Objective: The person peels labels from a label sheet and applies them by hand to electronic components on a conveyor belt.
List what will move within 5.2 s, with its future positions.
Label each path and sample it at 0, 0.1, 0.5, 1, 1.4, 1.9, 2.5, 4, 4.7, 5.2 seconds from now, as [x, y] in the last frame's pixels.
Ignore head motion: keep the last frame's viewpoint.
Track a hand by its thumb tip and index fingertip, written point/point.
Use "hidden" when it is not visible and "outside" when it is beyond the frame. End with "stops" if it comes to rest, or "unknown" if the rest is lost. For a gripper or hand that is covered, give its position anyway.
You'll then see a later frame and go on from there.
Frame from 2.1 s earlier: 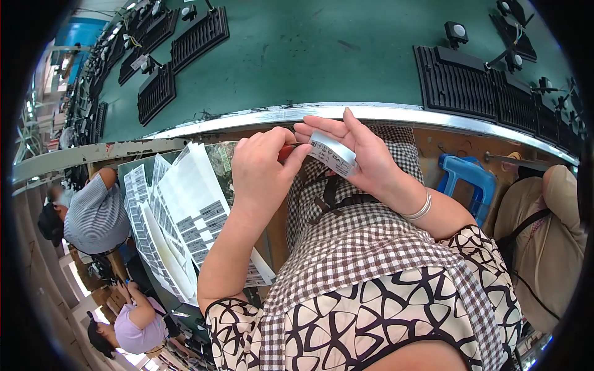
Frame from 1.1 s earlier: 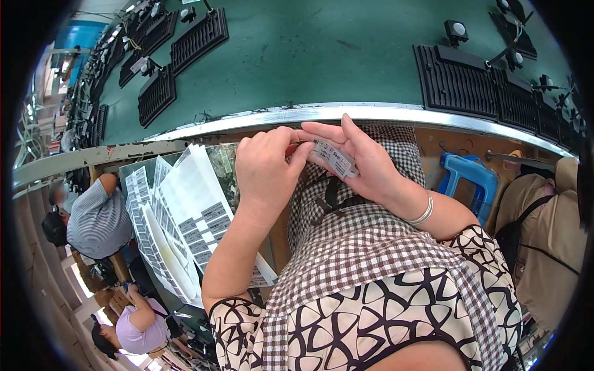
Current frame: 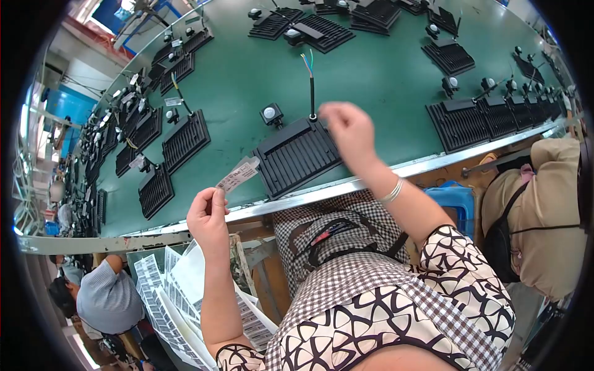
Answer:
silver printed label: [239, 174] [236, 172] [238, 161] [258, 83] [276, 78] [297, 94] [288, 105] [292, 101] [287, 96] [298, 99]
black ribbed floodlight with sensor: [297, 156] [297, 156] [295, 155] [297, 152] [301, 147] [305, 152] [303, 152] [300, 146] [320, 151] [321, 140]
left hand: [218, 189]/[221, 191] [218, 187]/[220, 189] [217, 176]/[220, 177] [238, 99]/[241, 104] [257, 89]/[258, 94] [276, 101]/[275, 107] [268, 110]/[265, 115] [279, 97]/[275, 102] [269, 97]/[265, 95] [290, 101]/[288, 93]
right hand: [317, 119]/[318, 108] [320, 86]/[317, 85] [295, 72]/[290, 77] [297, 74]/[290, 76] [299, 74]/[294, 78] [307, 99]/[300, 97] [306, 99]/[301, 102] [304, 94]/[305, 97] [305, 99]/[309, 98] [307, 99]/[307, 99]

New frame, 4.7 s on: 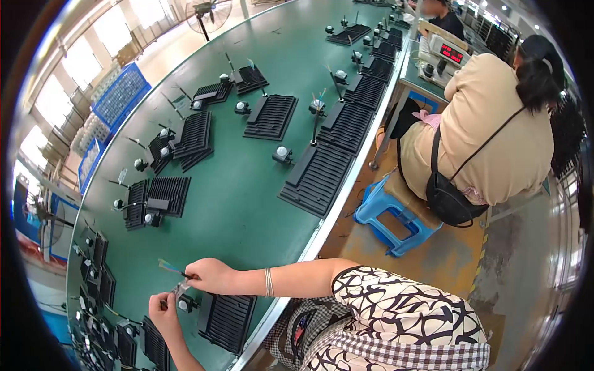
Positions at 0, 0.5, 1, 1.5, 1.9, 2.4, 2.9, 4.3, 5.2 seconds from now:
black ribbed floodlight with sensor: [227, 317] [229, 315] [230, 315] [230, 316] [229, 316] [198, 312] [159, 332] stops
black ribbed floodlight with sensor: [316, 178] [316, 178] [316, 178] [316, 178] [316, 178] [316, 178] [308, 191] [274, 251] [230, 322]
black ribbed floodlight with sensor: [346, 125] [346, 125] [346, 125] [346, 125] [346, 125] [346, 125] [346, 125] [311, 184] [258, 313]
black ribbed floodlight with sensor: [366, 91] [366, 91] [366, 91] [366, 91] [366, 91] [366, 91] [366, 91] [344, 124] hidden
small red-handled blade tool: hidden hidden [167, 302] [169, 298] hidden hidden hidden hidden outside
left hand: [171, 296]/[168, 296] [184, 292]/[178, 286] [181, 297]/[175, 289] [181, 294]/[178, 293] [152, 296]/[158, 301] [218, 329]/[197, 317] [171, 342]/[155, 332] [272, 280]/[264, 262] outside
right hand: [190, 284]/[192, 279] [191, 285]/[192, 281] [190, 285]/[192, 284] [189, 286]/[191, 285] [188, 284]/[191, 284] [206, 280]/[199, 271] [305, 175]/[304, 164] [321, 142]/[335, 128] outside

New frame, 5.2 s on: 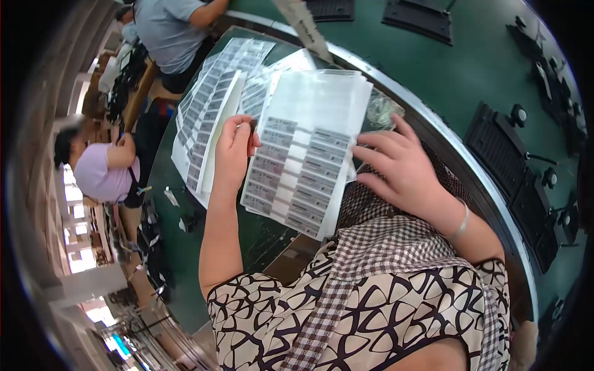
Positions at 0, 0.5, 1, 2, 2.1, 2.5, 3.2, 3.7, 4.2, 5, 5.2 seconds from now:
silver printed label: [311, 133] [285, 118] [276, 116] [349, 207] [348, 140] [410, 149] [423, 163] [421, 160] [420, 163] [419, 164] [419, 159]
silver printed label: [307, 147] [324, 130] stops
white sheet of labels: [304, 151] [307, 148] [311, 147] [311, 150] [320, 134] stops
small red-handled blade tool: [251, 141] [261, 131] [267, 114] [258, 132] [257, 136] [311, 137] [386, 142] [386, 141] [386, 143] [390, 142] hidden
left hand: [250, 123]/[257, 119] [257, 132]/[257, 128] [267, 116]/[263, 116] [309, 178]/[298, 167] [286, 136]/[274, 130] [389, 170]/[387, 163] [399, 147]/[391, 140] [398, 145]/[391, 136] [399, 147]/[393, 140] [400, 146]/[395, 138] [398, 142]/[397, 134]
right hand: [364, 177]/[357, 151] [308, 152]/[299, 127] [292, 140]/[287, 116] [312, 77]/[312, 84] [377, 65]/[360, 70] [436, 120]/[393, 122] [442, 134]/[405, 127] [440, 133]/[404, 127] [441, 138]/[405, 131] stops

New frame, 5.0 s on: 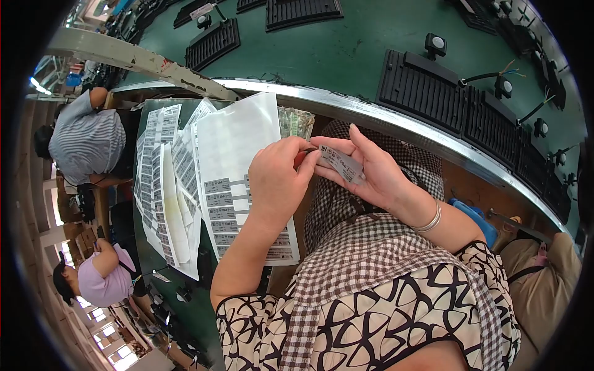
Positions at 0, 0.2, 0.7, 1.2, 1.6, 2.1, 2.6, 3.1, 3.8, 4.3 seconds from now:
silver printed label: [341, 163] [338, 158] [335, 108] [333, 83] [357, 57] outside [427, 14] [426, 34] [412, 28] [408, 23]
black ribbed floodlight with sensor: [421, 90] [421, 90] [419, 89] [395, 71] [401, 68] [410, 68] [409, 72] [406, 78] [404, 75] [401, 76]
left hand: [315, 154]/[306, 149] [311, 150]/[307, 144] [303, 118]/[300, 117] [304, 89]/[301, 91] [324, 59]/[322, 59] outside [408, 10]/[402, 11] [408, 29]/[402, 28] [394, 24]/[389, 23] [390, 16]/[383, 18]
right hand: [353, 124]/[311, 141] [357, 121]/[315, 137] [448, 77]/[473, 69] [448, 25]/[441, 22] [438, 9]/[427, 11] [439, 11]/[428, 12] [437, 22]/[431, 11] [436, 49]/[436, 31] [431, 37]/[426, 36] [427, 30]/[424, 31]

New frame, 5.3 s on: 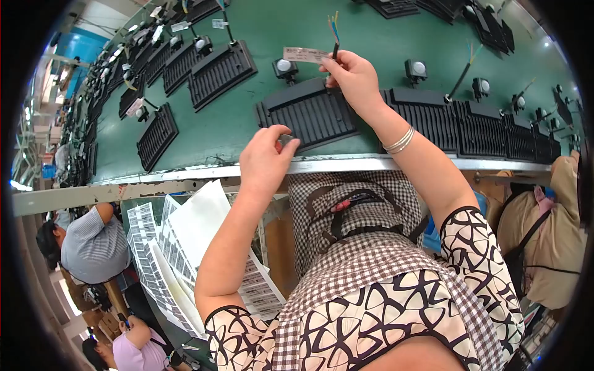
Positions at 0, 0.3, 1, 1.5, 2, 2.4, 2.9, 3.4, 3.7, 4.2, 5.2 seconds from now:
silver printed label: [304, 56] [310, 53] [247, 27] [192, 42] hidden hidden hidden hidden hidden hidden hidden
silver printed label: hidden hidden hidden hidden [206, 270] [206, 270] [195, 275] [212, 288] [265, 330] [307, 213] [333, 205]
black ribbed floodlight with sensor: [307, 115] [297, 100] [247, 77] [196, 78] stops
black ribbed floodlight with sensor: [157, 137] [157, 137] [142, 133] [131, 125] [133, 130] stops
white sheet of labels: [209, 241] [209, 241] [209, 241] [209, 241] [209, 241] [209, 241] [209, 241] [220, 278] [222, 275] [220, 254] [220, 254]
small red-handled blade tool: [279, 144] hidden hidden hidden hidden [190, 280] [190, 271] hidden hidden hidden [294, 206]
left hand: [296, 145]/[286, 132] [297, 135]/[288, 109] [162, 123]/[146, 134] [142, 125]/[137, 136] [151, 153]/[156, 141] [190, 280]/[188, 278] [193, 273]/[189, 275] [223, 293]/[215, 296] [235, 320]/[227, 319] [299, 243]/[288, 244] [307, 201]/[298, 198]
right hand: [322, 60]/[322, 61] [307, 116]/[333, 64] [249, 103]/[248, 65] [199, 106]/[193, 83] [248, 122]/[241, 116] [227, 286]/[202, 274] [228, 287]/[205, 273] [191, 270]/[201, 258] [185, 237]/[190, 233] [353, 157]/[316, 170] [346, 171]/[313, 182]

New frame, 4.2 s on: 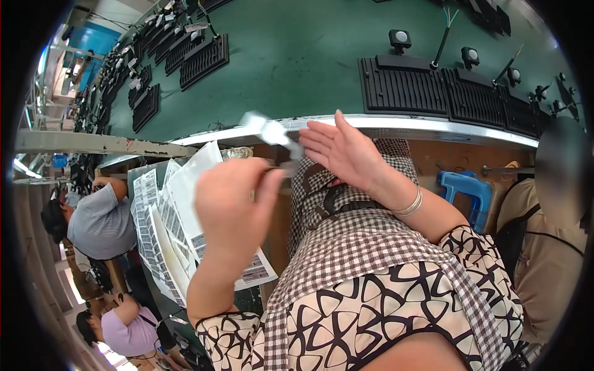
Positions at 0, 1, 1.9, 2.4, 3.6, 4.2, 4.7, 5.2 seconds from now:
silver printed label: [274, 134] [318, 159] [319, 161] [315, 150] [275, 75] outside outside outside
black ribbed floodlight with sensor: [404, 86] [404, 86] [404, 86] [404, 86] [337, 82] [338, 78] [341, 76] [342, 76]
left hand: [272, 176]/[259, 172] [292, 155]/[283, 152] [294, 153]/[284, 150] [291, 146]/[287, 144] [250, 86]/[251, 89] [282, 8]/[284, 12] [308, 4]/[308, 9] outside/[303, 1]
right hand: [337, 112]/[305, 129] [331, 127]/[300, 138] [330, 130]/[298, 144] [339, 123]/[311, 133] outside/[345, 3] [353, 2]/[347, 7] [355, 3]/[351, 9] [360, 5]/[351, 8]

